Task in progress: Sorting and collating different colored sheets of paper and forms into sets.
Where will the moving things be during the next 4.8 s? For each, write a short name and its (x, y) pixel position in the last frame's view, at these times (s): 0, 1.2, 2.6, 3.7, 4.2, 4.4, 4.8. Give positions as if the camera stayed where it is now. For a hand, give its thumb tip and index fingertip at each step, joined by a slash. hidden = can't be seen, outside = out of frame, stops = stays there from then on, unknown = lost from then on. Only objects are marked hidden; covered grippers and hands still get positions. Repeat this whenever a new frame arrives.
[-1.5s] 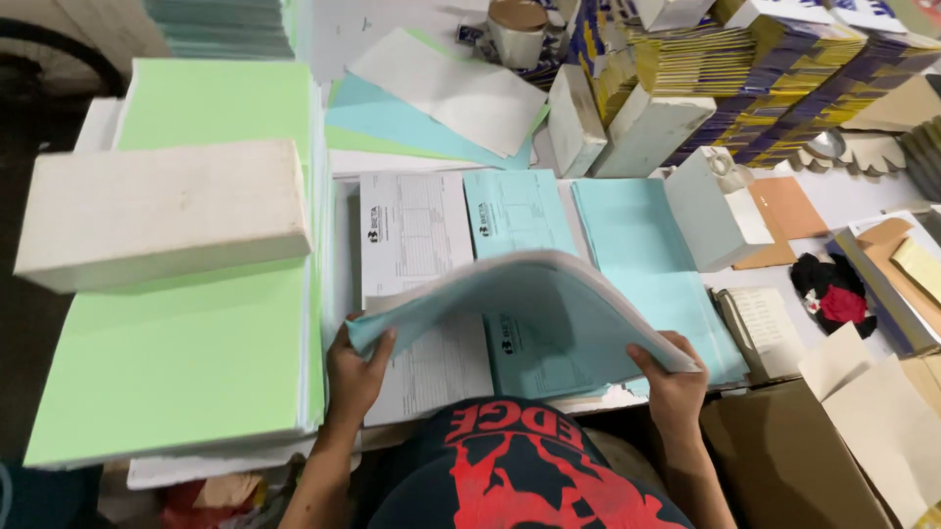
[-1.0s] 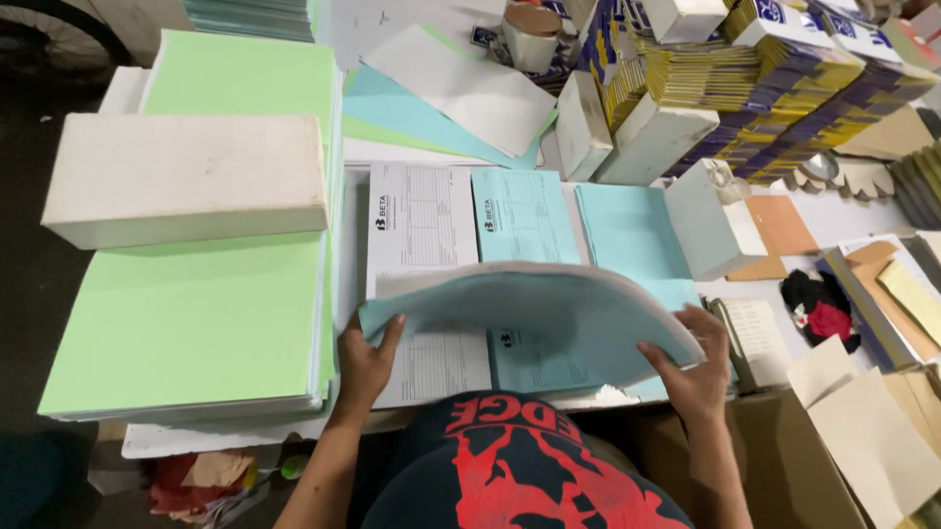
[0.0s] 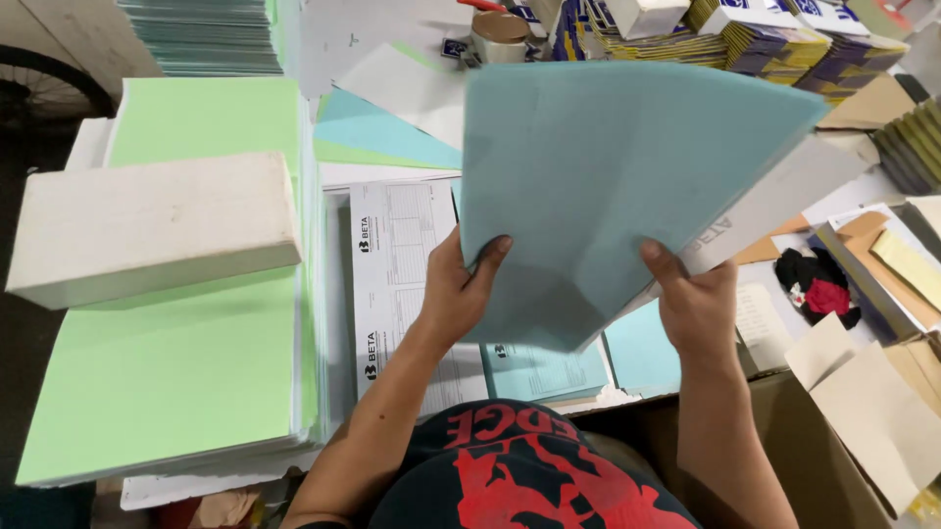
bundle of blue and white forms: (617, 191) (651, 225) (698, 198) (618, 269) (652, 278) stops
left hand: (507, 242)/(502, 233) (549, 246)/(537, 222) (540, 253)/(534, 226) (516, 342)/(517, 300) (507, 330)/(506, 306) (503, 328)/(502, 311) (504, 328)/(501, 313)
right hand: (645, 245)/(653, 224) (669, 237)/(703, 210) (622, 253)/(628, 249) (648, 273)/(670, 250) (617, 269)/(630, 241) (560, 282)/(560, 262) (560, 291)/(559, 268)

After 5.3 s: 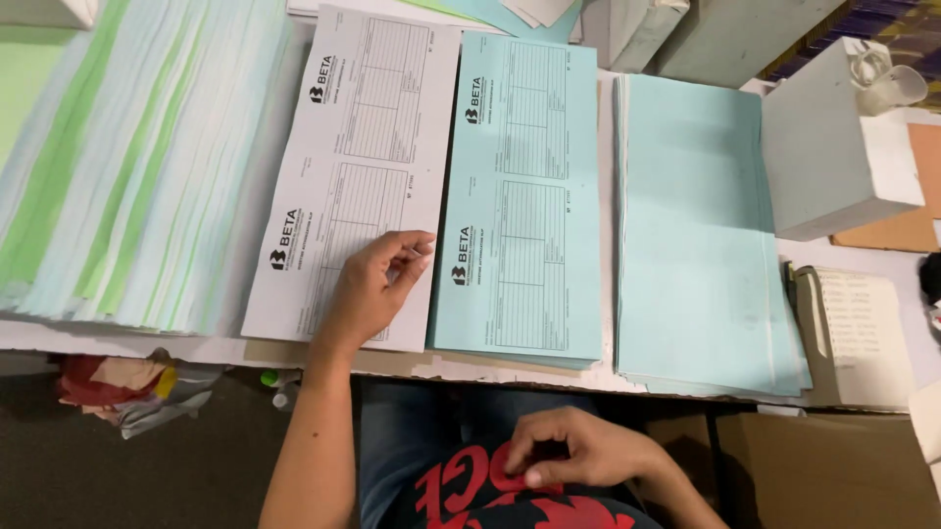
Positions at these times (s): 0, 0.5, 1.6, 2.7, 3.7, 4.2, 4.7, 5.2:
round white stool: hidden hidden (526, 432) (471, 417) (444, 422) (449, 422) (418, 402) (418, 402)
left hand: (427, 259)/(429, 238) (400, 256)/(407, 232) unknown
right hand: (527, 468)/(519, 460) (573, 433)/(580, 423) (568, 471)/(593, 474) (518, 366)/(538, 341) (460, 345)/(468, 325) (460, 342)/(470, 330) (498, 380)/(495, 370) (440, 242)/(457, 179)

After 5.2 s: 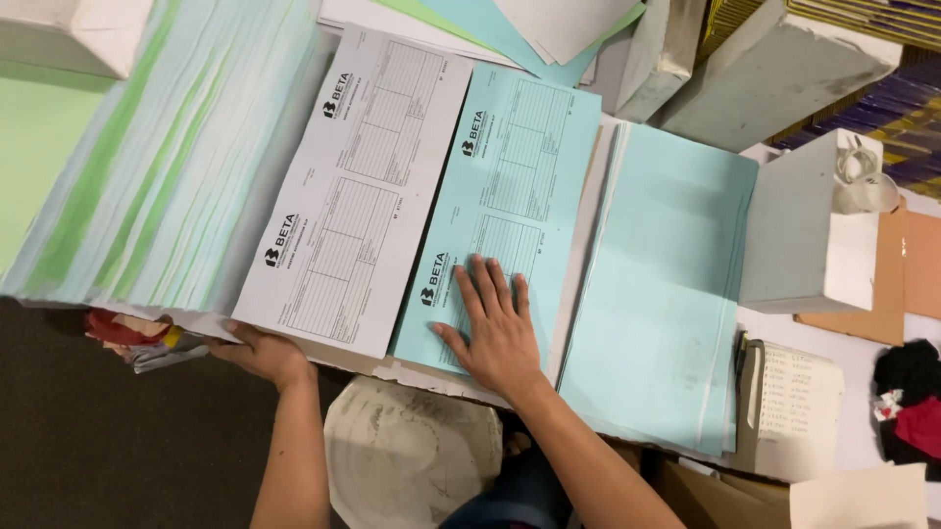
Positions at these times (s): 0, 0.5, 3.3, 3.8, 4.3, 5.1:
left hand: (224, 323)/(207, 328) (235, 327)/(220, 334) (388, 437)/(392, 423) unknown
right hand: (435, 326)/(463, 267) (442, 324)/(463, 266) (424, 283)/(425, 263) (414, 294)/(433, 257) (422, 289)/(435, 251) (413, 283)/(418, 260)

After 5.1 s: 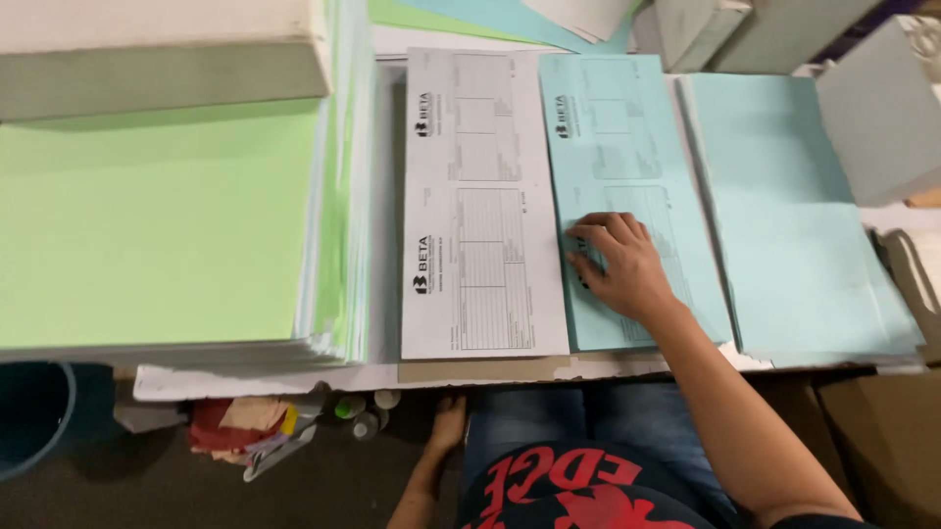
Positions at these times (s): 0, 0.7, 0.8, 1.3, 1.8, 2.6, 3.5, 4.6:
fanned set of white and blue forms: hidden hidden hidden hidden hidden (508, 183) (504, 196) (655, 180)
left hand: (464, 401)/(460, 383) (494, 380)/(486, 378) (557, 334)/(551, 326) (589, 331)/(601, 302) (530, 356)/(526, 332) (472, 350)/(470, 337) (508, 364)/(497, 325) (495, 334)/(491, 326)
right hand: (570, 257)/(570, 232) (586, 249)/(584, 222) (586, 255)/(580, 226) (593, 237)/(589, 214) (586, 236)/(584, 219) (539, 348)/(525, 321) (541, 317)/(543, 317) (698, 316)/(694, 307)

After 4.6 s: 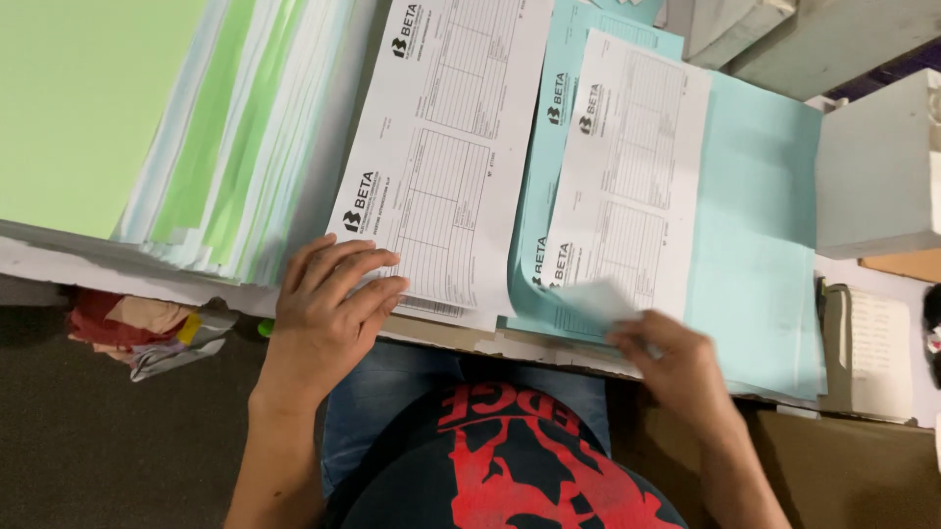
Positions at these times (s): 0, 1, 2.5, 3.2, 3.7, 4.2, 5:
fanned set of white and blue forms: (629, 184) (499, 173) (513, 136) (629, 214) (639, 195) (519, 134) (576, 124)
left hand: (398, 296)/(395, 287) (401, 339)/(398, 291) (406, 314)/(391, 305) (397, 332)/(401, 320) (396, 319)/(380, 310) (399, 298)/(381, 294) (388, 320)/(388, 292)
right hand: (625, 337)/(624, 328) (568, 311)/(586, 255) (449, 323)/(453, 290) (580, 376)/(597, 361) (638, 340)/(640, 326) (528, 292)/(540, 260) (624, 262)/(581, 251)

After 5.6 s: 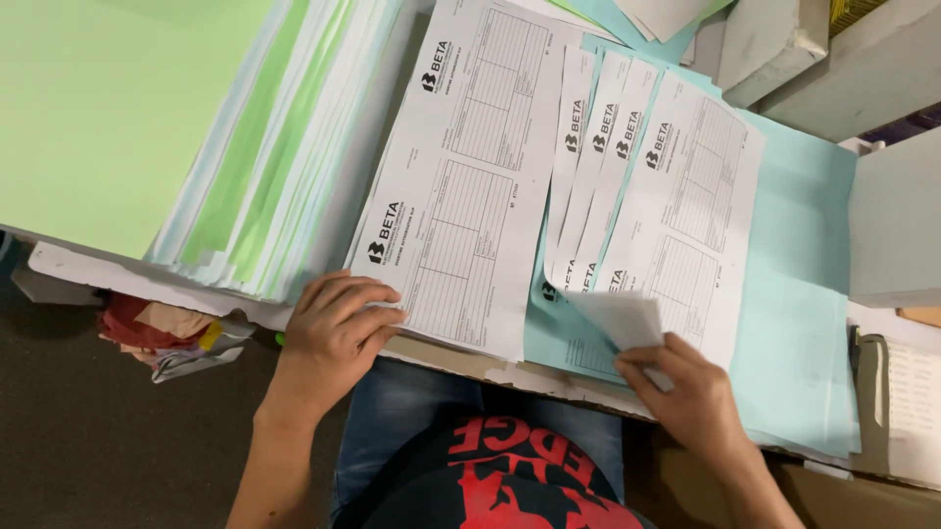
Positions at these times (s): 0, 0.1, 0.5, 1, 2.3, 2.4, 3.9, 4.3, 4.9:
fanned set of white and blue forms: (662, 213) (660, 209) (641, 141) (535, 179) (690, 202) (760, 186) (607, 203) (711, 177) (736, 159)
left hand: (392, 322)/(394, 315) (389, 323)/(392, 314) (389, 335)/(392, 324) (396, 324)/(375, 264) (369, 320)/(383, 301) (369, 320)/(383, 303) (437, 296)/(440, 270) (480, 269)/(459, 185) (510, 102)/(448, 45)
right hand: (630, 366)/(631, 352) (676, 343)/(683, 326) (650, 311)/(639, 271) (482, 333)/(481, 320) (732, 306)/(745, 271) (752, 291)/(769, 248) (627, 386)/(643, 395) (835, 276)/(851, 234) outside

